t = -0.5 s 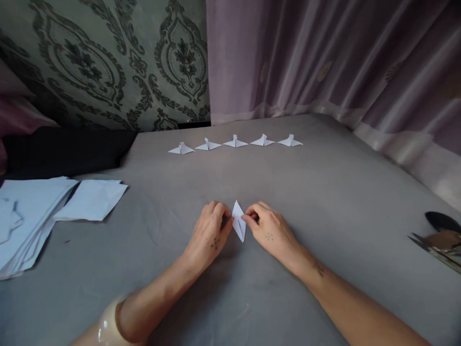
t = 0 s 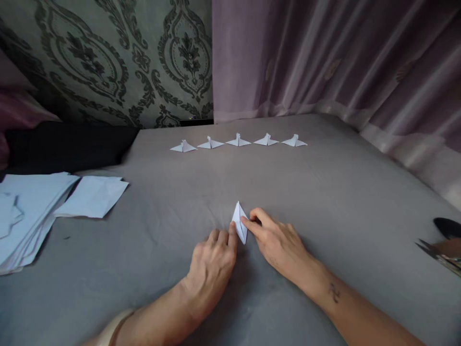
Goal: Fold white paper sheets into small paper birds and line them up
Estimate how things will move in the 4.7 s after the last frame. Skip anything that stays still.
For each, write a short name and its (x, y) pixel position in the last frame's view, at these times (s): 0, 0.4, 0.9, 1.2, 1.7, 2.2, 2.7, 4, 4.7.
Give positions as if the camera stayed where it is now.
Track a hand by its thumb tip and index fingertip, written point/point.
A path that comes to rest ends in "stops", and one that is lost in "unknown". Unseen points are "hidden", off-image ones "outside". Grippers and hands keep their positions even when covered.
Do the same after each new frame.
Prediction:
partly folded white paper bird: (240, 222) (241, 221) (242, 224) (242, 224) (239, 213) (241, 238) (237, 245) (239, 250) (240, 248)
left hand: (220, 247)/(235, 230) (229, 235)/(240, 219) (232, 229)/(238, 223) (234, 227)/(235, 227) (218, 227)/(222, 214) (230, 248)/(229, 236) (234, 252)/(234, 249) (240, 253)/(238, 249) (246, 255)/(240, 246)
right hand: (262, 230)/(241, 222) (262, 230)/(240, 222) (268, 226)/(250, 228) (258, 226)/(249, 223) (249, 220)/(246, 215) (254, 240)/(248, 237) (246, 249)/(237, 245) stops

